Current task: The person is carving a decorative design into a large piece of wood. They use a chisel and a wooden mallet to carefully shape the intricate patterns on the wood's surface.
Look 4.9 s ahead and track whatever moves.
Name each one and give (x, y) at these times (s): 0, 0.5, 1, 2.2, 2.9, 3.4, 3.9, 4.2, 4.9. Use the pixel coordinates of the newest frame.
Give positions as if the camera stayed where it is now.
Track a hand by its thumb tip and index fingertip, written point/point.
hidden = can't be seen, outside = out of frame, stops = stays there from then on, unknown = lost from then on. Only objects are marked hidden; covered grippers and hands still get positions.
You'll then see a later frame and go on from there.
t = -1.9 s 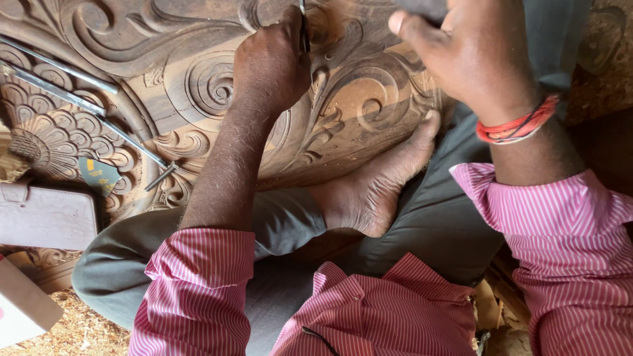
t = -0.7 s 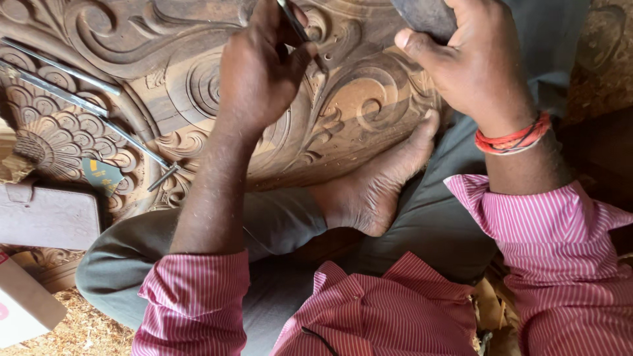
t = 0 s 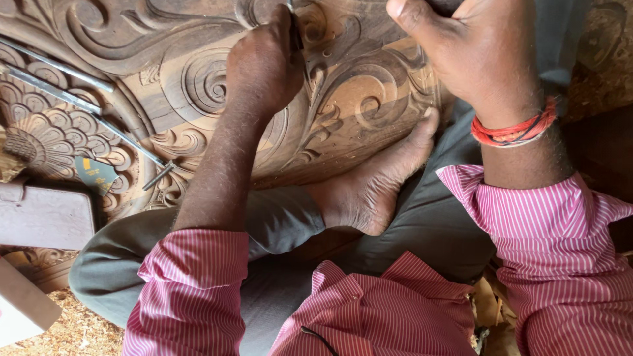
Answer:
thin metal chisel: (296, 32) (302, 35) (303, 30) (308, 39) (310, 38) (313, 40) (316, 38) (302, 32) (312, 42)
dark wooden block mallet: (443, 6) (424, 5) (365, 3) (380, 9) (378, 7) (387, 10) (443, 10) (448, 14) (404, 16)
left hand: (291, 42)/(284, 25) (297, 50)/(289, 31) (295, 48)/(291, 32) (296, 52)/(293, 36) (305, 57)/(298, 40) (304, 59)/(300, 40) (317, 54)/(308, 39) (302, 57)/(292, 37) (311, 65)/(302, 46)
right hand: (395, 12)/(412, 14) (384, 14)/outside (386, 25)/outside (406, 46)/outside (406, 38)/outside (405, 43)/outside (418, 31)/outside (430, 41)/outside (398, 43)/outside

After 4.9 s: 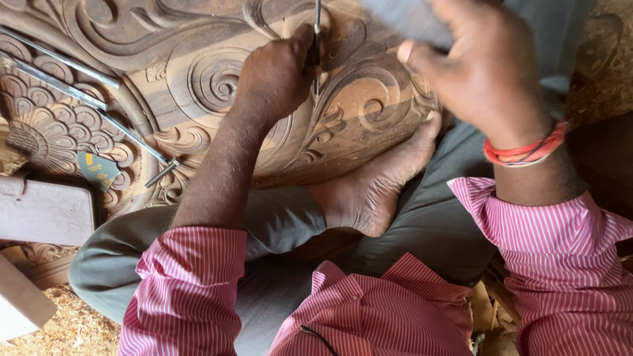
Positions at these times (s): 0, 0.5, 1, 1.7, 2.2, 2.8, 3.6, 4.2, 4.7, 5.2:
thin metal chisel: (318, 44) (319, 44) (321, 48) (315, 37) (288, 124) (224, 63) (204, 26) (189, 62) (231, 76) (259, 71)
dark wooden block mallet: (410, 20) (441, 11) (386, 14) (458, 17) (438, 86) (438, 93) (435, 105) (472, 73) (406, 47) (376, 51)
left hand: (316, 67)/(308, 48) (320, 66)/(310, 47) (321, 66)/(312, 47) (314, 62)/(320, 39) (296, 135)/(291, 122) (228, 70)/(223, 66) (224, 31)/(213, 20) (213, 62)/(204, 50) (244, 77)/(239, 72) (269, 98)/(252, 83)
right hand: (404, 46)/outside (408, 32)/outside (403, 50)/outside (439, 56)/outside (422, 112)/(426, 87) (420, 110)/(423, 100) (423, 106)/(413, 89) (426, 88)/(440, 66) (380, 62)/(385, 47) (357, 69)/(361, 61)

